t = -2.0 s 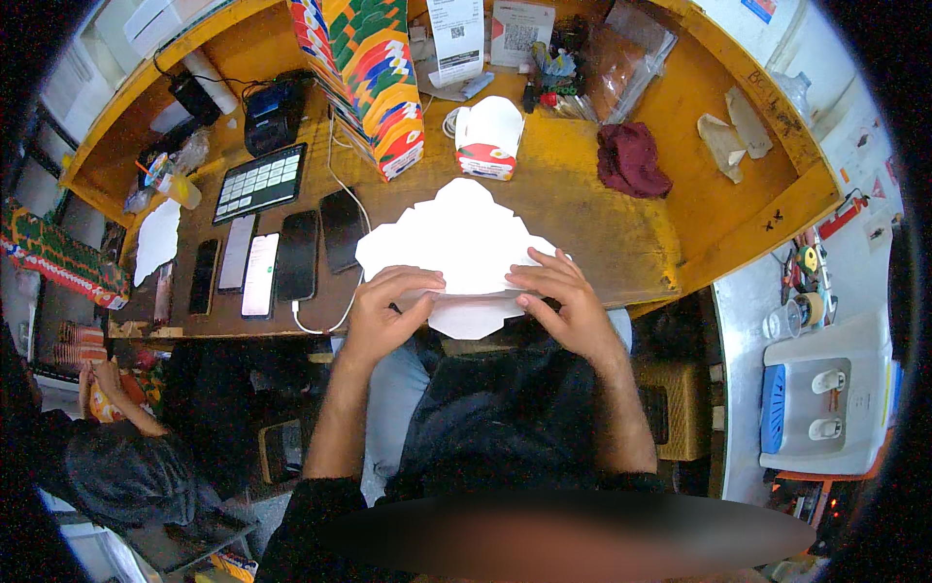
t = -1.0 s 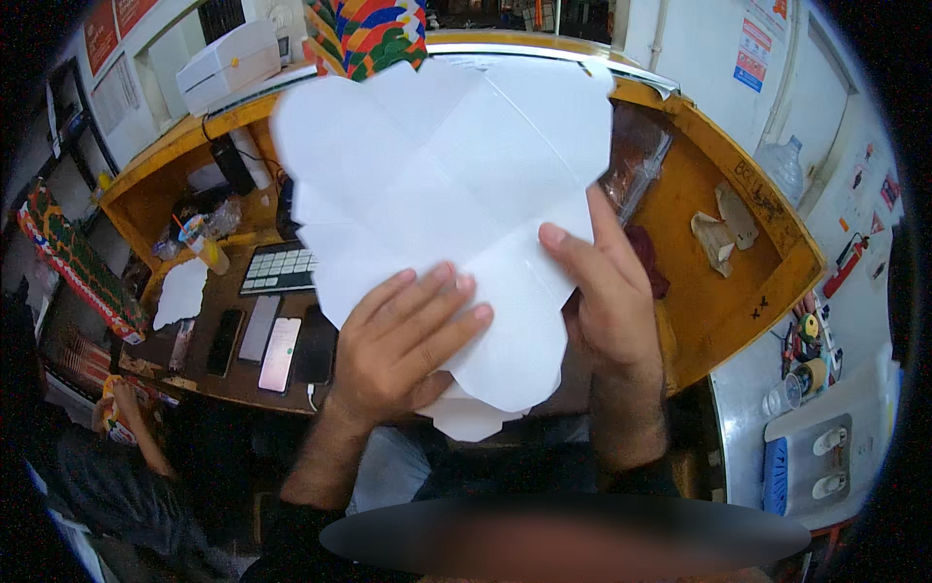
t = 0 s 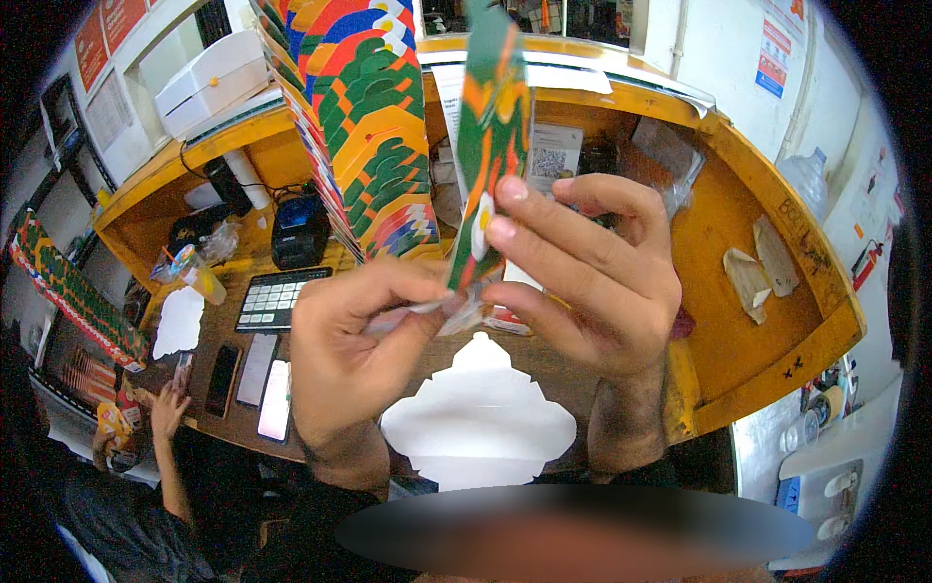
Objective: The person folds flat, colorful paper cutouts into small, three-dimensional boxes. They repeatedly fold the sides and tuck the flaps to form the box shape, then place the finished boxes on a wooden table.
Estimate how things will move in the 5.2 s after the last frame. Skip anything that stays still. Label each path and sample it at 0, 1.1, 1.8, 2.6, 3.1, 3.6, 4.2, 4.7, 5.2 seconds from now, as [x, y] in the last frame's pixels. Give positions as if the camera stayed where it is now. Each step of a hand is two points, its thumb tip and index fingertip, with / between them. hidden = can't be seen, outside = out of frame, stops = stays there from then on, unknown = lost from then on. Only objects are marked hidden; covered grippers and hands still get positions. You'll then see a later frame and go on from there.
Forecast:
colorful foldable paper box: [488, 175] [453, 205] [468, 192] [473, 200] [450, 229] [454, 232] [424, 223] [432, 225] [442, 228]
left hand: [445, 307]/[447, 286] [495, 307]/[491, 294] [480, 283]/[479, 248] [500, 273]/[494, 231] [486, 271]/[464, 211] [482, 265]/[475, 221] [477, 291]/[470, 204] [501, 298]/[498, 220] [516, 310]/[511, 232]
right hand: [496, 300]/[495, 223] [534, 281]/[547, 266] [535, 302]/[564, 289] [568, 279]/[599, 283] [556, 294]/[587, 285] [556, 289]/[580, 269] [518, 290]/[525, 248] [540, 249]/[574, 188] [561, 237]/[566, 270]

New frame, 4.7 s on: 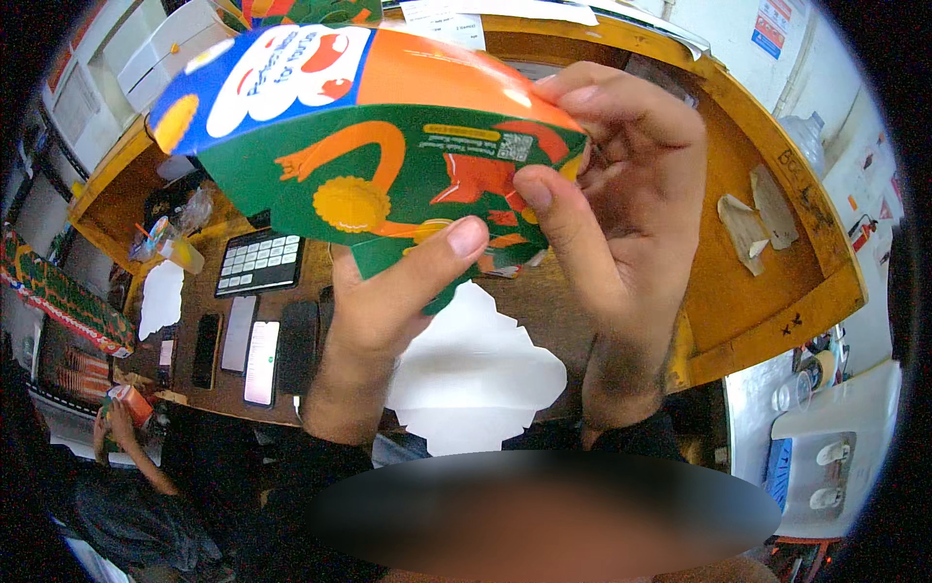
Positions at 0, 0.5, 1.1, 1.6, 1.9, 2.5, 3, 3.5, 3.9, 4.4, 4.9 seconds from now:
colorful foldable paper box: [393, 153] [406, 156] [458, 207] [452, 259] [456, 258] [430, 232] [428, 240] [417, 235] [441, 237] [441, 223] [496, 244]
left hand: [475, 231]/[471, 147] [494, 245]/[488, 160] [486, 247]/[467, 146] [462, 255]/[456, 242] [444, 239]/[399, 171] [429, 234]/[439, 178] [411, 224]/[443, 185] [386, 214]/[421, 157] [464, 241]/[466, 169] [478, 275]/[506, 232] [485, 418]/[563, 363]
right hand: [519, 175]/[557, 105] [543, 158]/[550, 200] [493, 235]/[488, 124] [487, 246]/[453, 192] [509, 207]/[485, 159] [518, 203]/[499, 175] [496, 219]/[477, 192] [504, 220]/[463, 181] [505, 216]/[484, 132] [515, 271]/[463, 190] [531, 391]/[543, 74]

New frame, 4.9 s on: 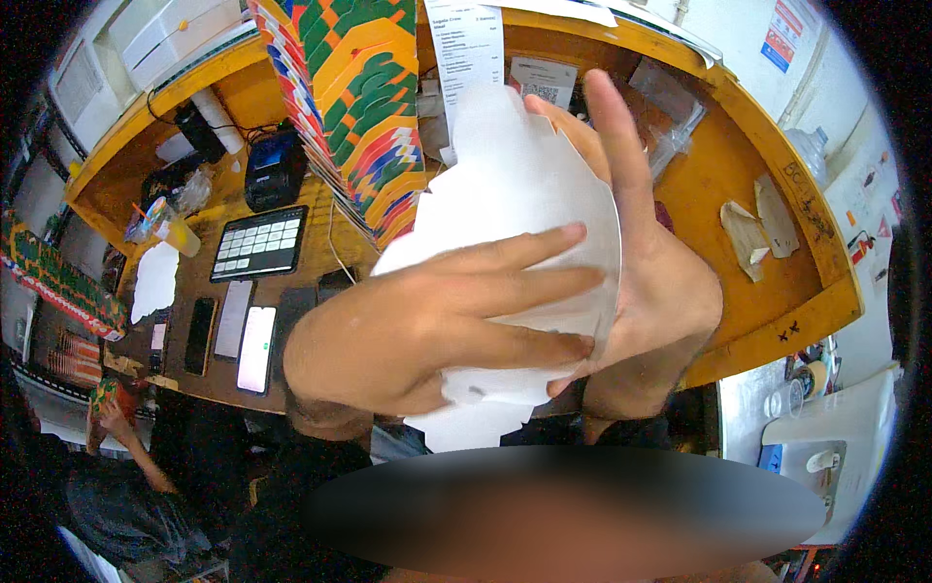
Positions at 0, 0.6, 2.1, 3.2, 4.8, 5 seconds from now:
colorful foldable paper box: [517, 233] [517, 204] [460, 116] [458, 129] [456, 149] [444, 130]
left hand: [495, 410]/[578, 357] [464, 261]/[501, 162] [463, 212]/[492, 183] [461, 157]/[446, 118] [469, 194]/[454, 126] [433, 186]/[420, 100]
right hand: [540, 384]/[581, 68] [526, 340]/[549, 75] [531, 242]/[540, 195] [555, 220]/[571, 206] [537, 175]/[577, 139] [584, 159]/[611, 110]

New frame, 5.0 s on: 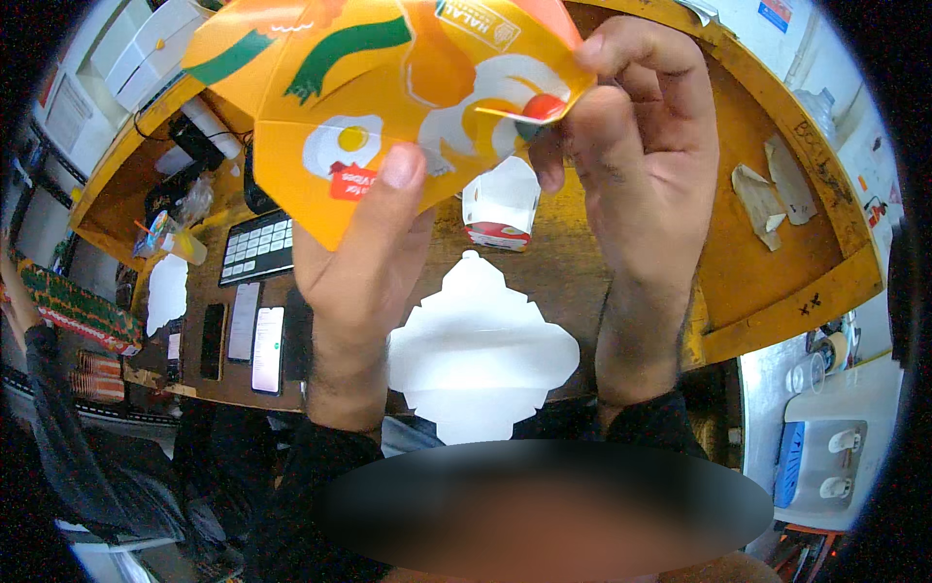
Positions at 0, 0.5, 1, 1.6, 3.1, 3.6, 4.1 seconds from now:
colorful foldable paper box: [400, 102] [408, 107] [422, 83] [492, 125] [436, 225] [456, 193] [441, 185]
left hand: [395, 162]/[378, 75] [480, 169]/[437, 74] [412, 127]/[363, 46] [458, 159]/[471, 72] [430, 173]/[404, 95] [492, 182]/[424, 52] [470, 189]/[399, 58]
right hand: [560, 113]/[589, 59] [493, 77]/[555, 70] [523, 59]/[577, 30] [502, 133]/[497, 58] [492, 180]/[470, 165] [526, 153]/[482, 105] [495, 174]/[450, 110]

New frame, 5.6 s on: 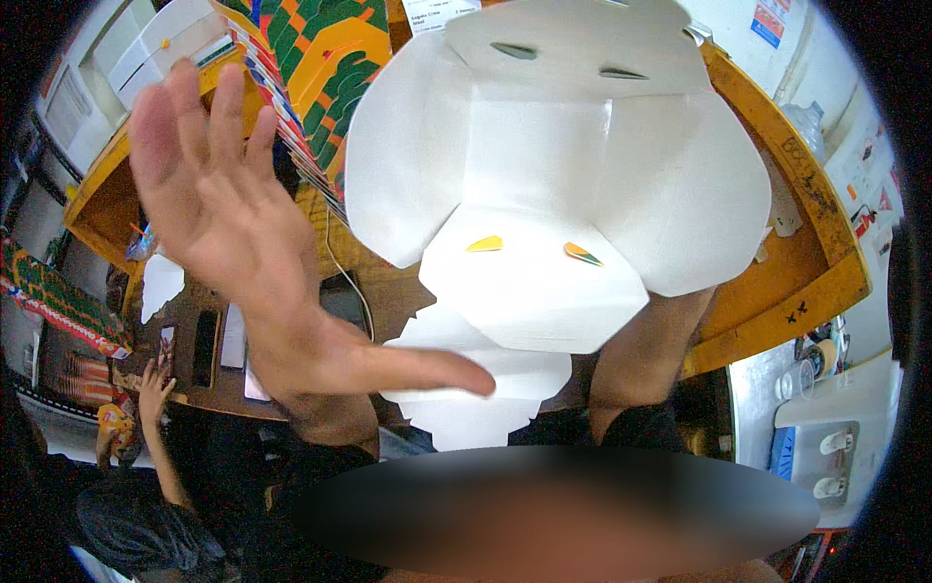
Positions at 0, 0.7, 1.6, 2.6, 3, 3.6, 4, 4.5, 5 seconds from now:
colorful foldable paper box: [546, 175] [416, 177] [493, 206] [506, 210] [505, 199] [513, 199] [512, 199] [541, 215] [553, 192]
colorful assembled paper box: hidden [492, 241] [492, 241] [492, 241] [492, 241] [492, 241] [512, 234] [530, 234] [477, 214]
left hand: [501, 312]/[207, 78] [500, 230]/[366, 49] [440, 236]/[419, 180] [422, 247]/[408, 175] [420, 246]/[408, 174] [487, 262]/[443, 178] [418, 251]/[416, 180] [479, 273]/[468, 124] [437, 267]/[408, 101]
right hand: [571, 295]/[590, 88] [511, 198]/[518, 103] [516, 210]/[507, 197] [533, 175]/[512, 162] [537, 231]/[527, 210] [509, 178]/[520, 163] [537, 195]/[548, 183] [502, 161]/[504, 176] [584, 165]/[557, 157]

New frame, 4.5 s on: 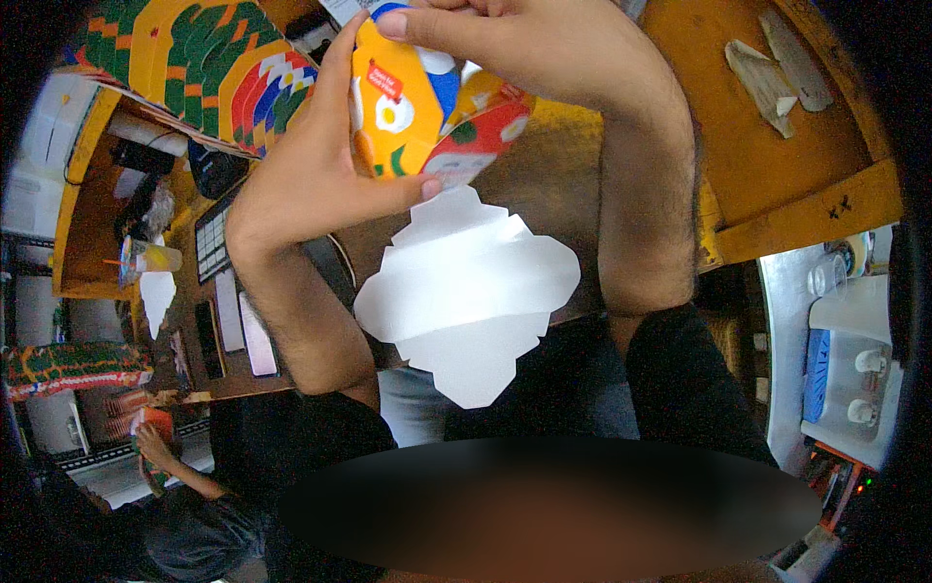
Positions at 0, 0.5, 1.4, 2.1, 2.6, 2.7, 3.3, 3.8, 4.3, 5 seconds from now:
colorful foldable paper box: [444, 95] [404, 49] outside hidden [120, 27] [130, 48] [445, 77] [431, 132] stops
colorful assembled paper box: [408, 131] [351, 126] [272, 58] [221, 58] [231, 143] [114, 194] [449, 124] [431, 163] stops
left hand: [431, 187]/[369, 18] [369, 196]/[283, 24] [377, 148]/outside [364, 122]/outside [331, 190]/[199, 32] [334, 211]/[211, 27] [448, 201]/[245, 9] [370, 233]/[158, 91] [371, 251]/[181, 101] [375, 260]/[215, 99]
right hand: [403, 43]/[425, 61] [504, 7]/[469, 11] unknown

